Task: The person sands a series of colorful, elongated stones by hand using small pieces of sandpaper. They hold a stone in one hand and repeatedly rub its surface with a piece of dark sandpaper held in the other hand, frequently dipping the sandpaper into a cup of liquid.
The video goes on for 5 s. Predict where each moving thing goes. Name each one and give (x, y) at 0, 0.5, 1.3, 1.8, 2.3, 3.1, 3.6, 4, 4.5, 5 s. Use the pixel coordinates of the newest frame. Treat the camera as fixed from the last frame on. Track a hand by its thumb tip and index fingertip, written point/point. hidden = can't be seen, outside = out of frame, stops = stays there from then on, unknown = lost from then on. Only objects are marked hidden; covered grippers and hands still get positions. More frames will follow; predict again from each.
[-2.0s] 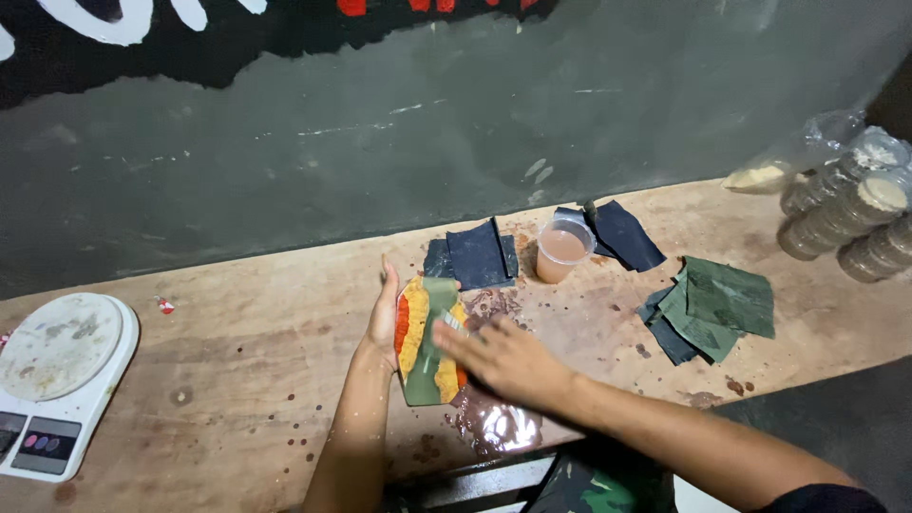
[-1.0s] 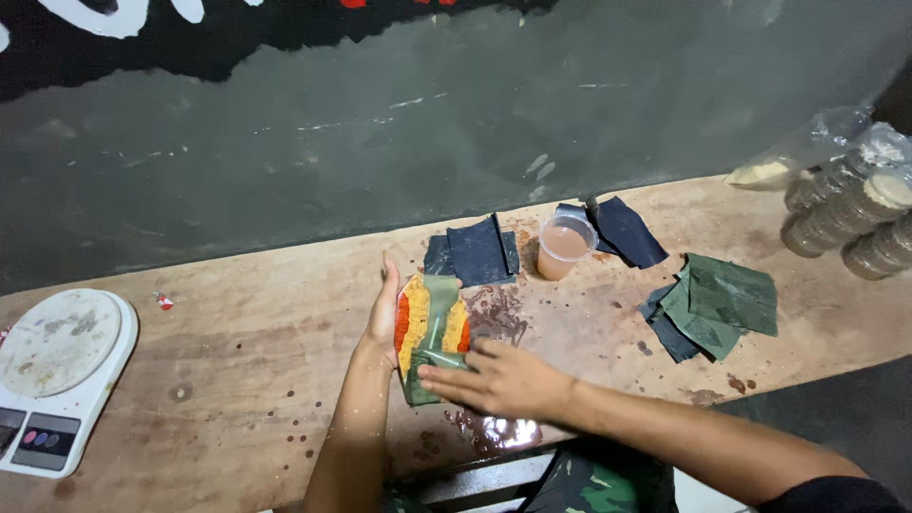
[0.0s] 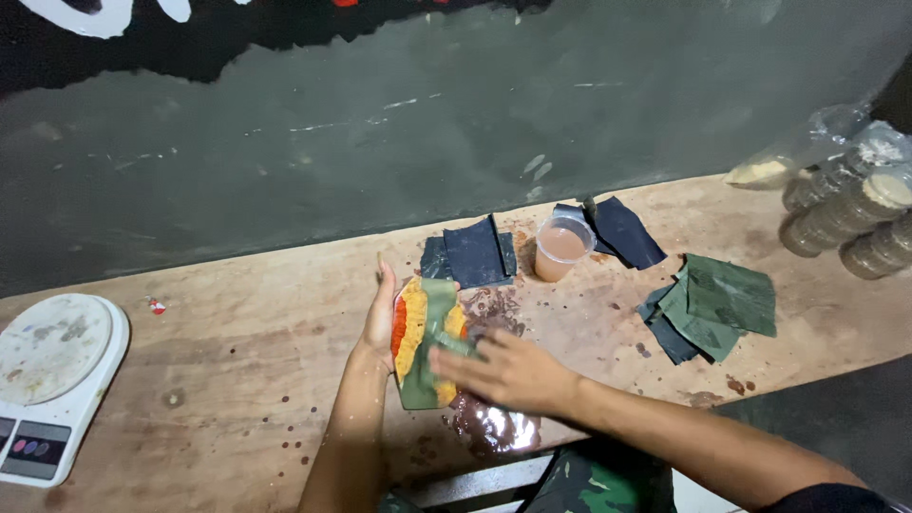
small folded green sandpaper piece: (450, 352) (466, 329) (462, 341) (461, 348) (461, 345) (433, 354) (429, 383) stops
left hand: (383, 263)/(454, 286) (377, 263)/(433, 281) (401, 257)/(456, 289) (405, 257)/(459, 287) (408, 263)/(438, 271) (400, 259)/(456, 282) (398, 260)/(451, 266) stops
right hand: (475, 370)/(431, 366) (485, 363)/(445, 339) (497, 365)/(445, 349) (495, 380)/(452, 365) (488, 372)/(440, 357) (461, 385)/(422, 369) (459, 396)/(416, 399) (471, 394)/(421, 395) stops

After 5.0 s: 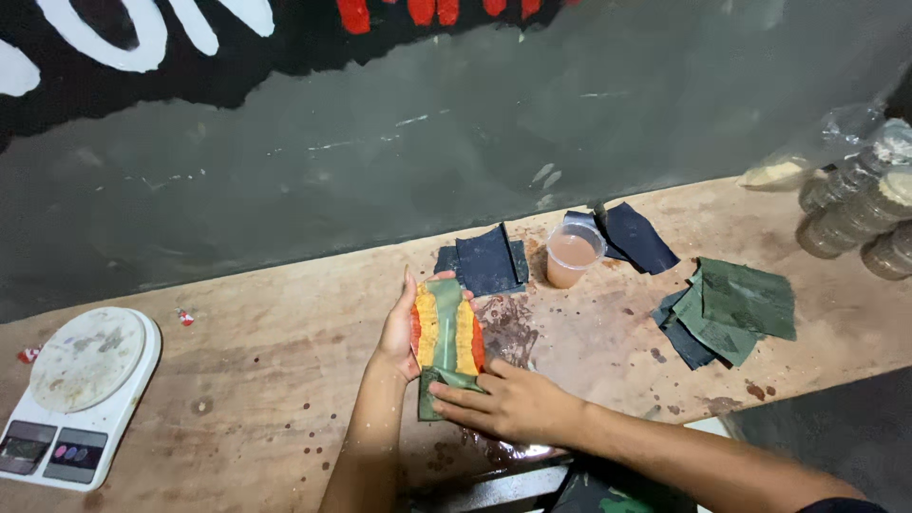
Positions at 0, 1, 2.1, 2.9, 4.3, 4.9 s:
small folded green sandpaper piece: (447, 388) (437, 296) (456, 314) (450, 373) (464, 358) (476, 352)
left hand: (408, 272)/(456, 272) (375, 283)/(433, 286) (413, 272)/(459, 265) (407, 271)/(453, 274) (399, 272)/(445, 273) (394, 273)/(438, 269)
right hand: (481, 403)/(439, 407) (469, 340)/(427, 311) (503, 363)/(443, 326) (482, 402)/(439, 384) (505, 397)/(455, 366) (511, 387)/(460, 359)

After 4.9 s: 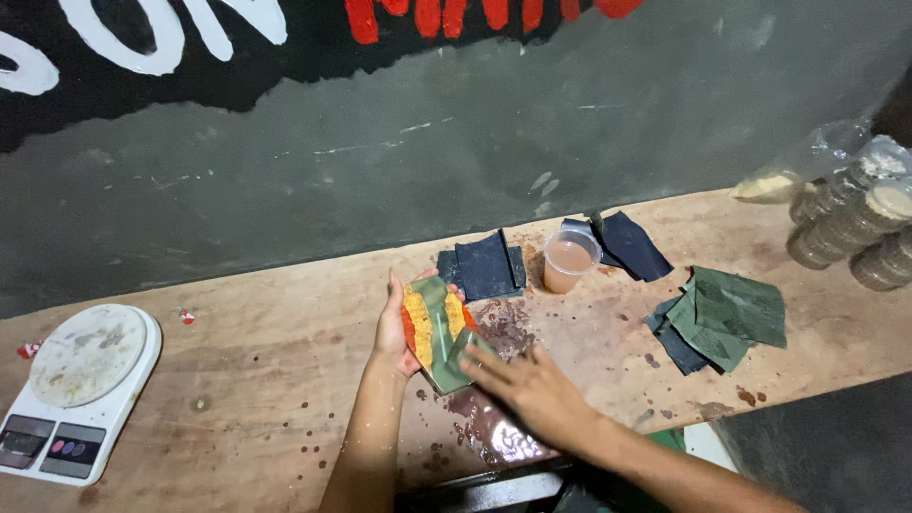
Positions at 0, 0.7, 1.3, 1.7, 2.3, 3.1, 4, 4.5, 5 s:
small folded green sandpaper piece: (472, 352) (458, 311) (427, 294) (426, 273) (439, 273) (457, 307) (471, 310) (480, 318) (480, 364)
left hand: (392, 274)/(436, 271) (371, 275)/(436, 267) (357, 283)/(444, 270) (371, 266)/(451, 263) (379, 269)/(456, 272) (416, 276)/(453, 274) (413, 272)/(454, 275) stops
right hand: (506, 387)/(457, 359) (481, 356)/(447, 327) (451, 337)/(412, 308) (445, 315)/(417, 284) (468, 315)/(432, 285) (485, 349)/(449, 318) (505, 356)/(457, 318) (512, 369)/(468, 330) (494, 409)/(468, 378)

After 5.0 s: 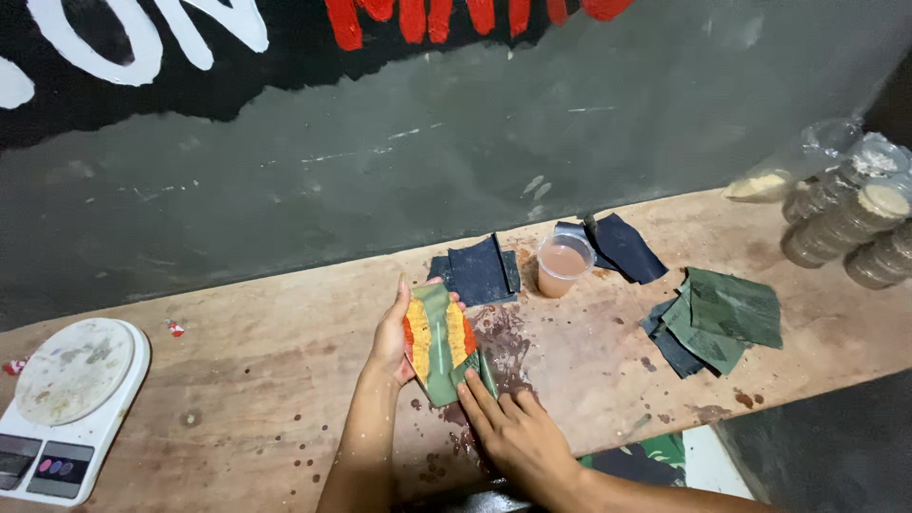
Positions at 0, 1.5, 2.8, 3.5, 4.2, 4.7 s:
small folded green sandpaper piece: (475, 372) (440, 394) (435, 339) (426, 275) (445, 330) (419, 345)
left hand: (404, 277)/(444, 280) (402, 277)/(444, 280) (355, 286)/(442, 276) (358, 275)/(440, 271) (369, 281)/(442, 274) (368, 282)/(445, 276)
right hand: (489, 418)/(463, 387) (475, 431)/(437, 403) (504, 382)/(430, 349) (446, 317)/(420, 281) (470, 376)/(434, 333) (468, 385)/(408, 357)

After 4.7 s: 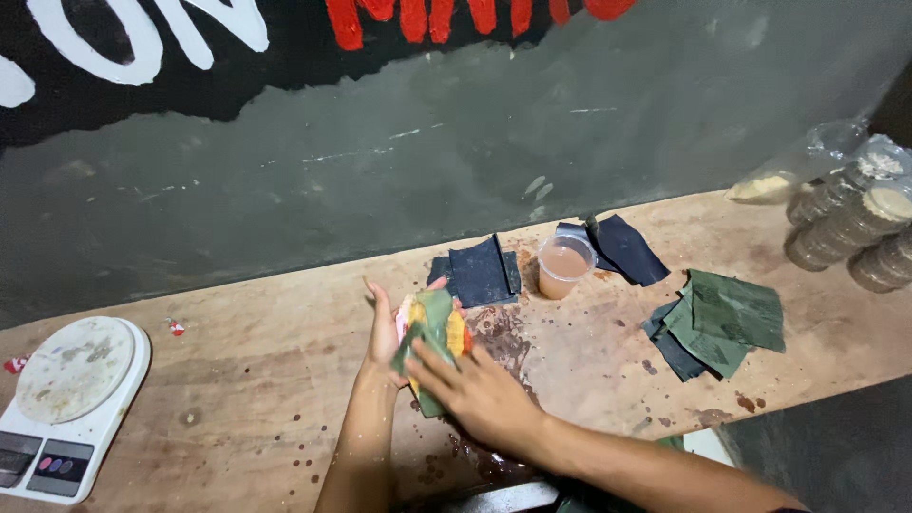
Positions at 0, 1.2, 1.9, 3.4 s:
small folded green sandpaper piece: (420, 346) (449, 298) (465, 319) (486, 360)
left hand: (369, 282)/(446, 277) (402, 277)/(454, 279) (405, 279)/(450, 281) (394, 278)/(441, 279)
right hand: (469, 386)/(409, 358) (494, 335)/(445, 306) (497, 372)/(455, 326) (510, 408)/(479, 368)

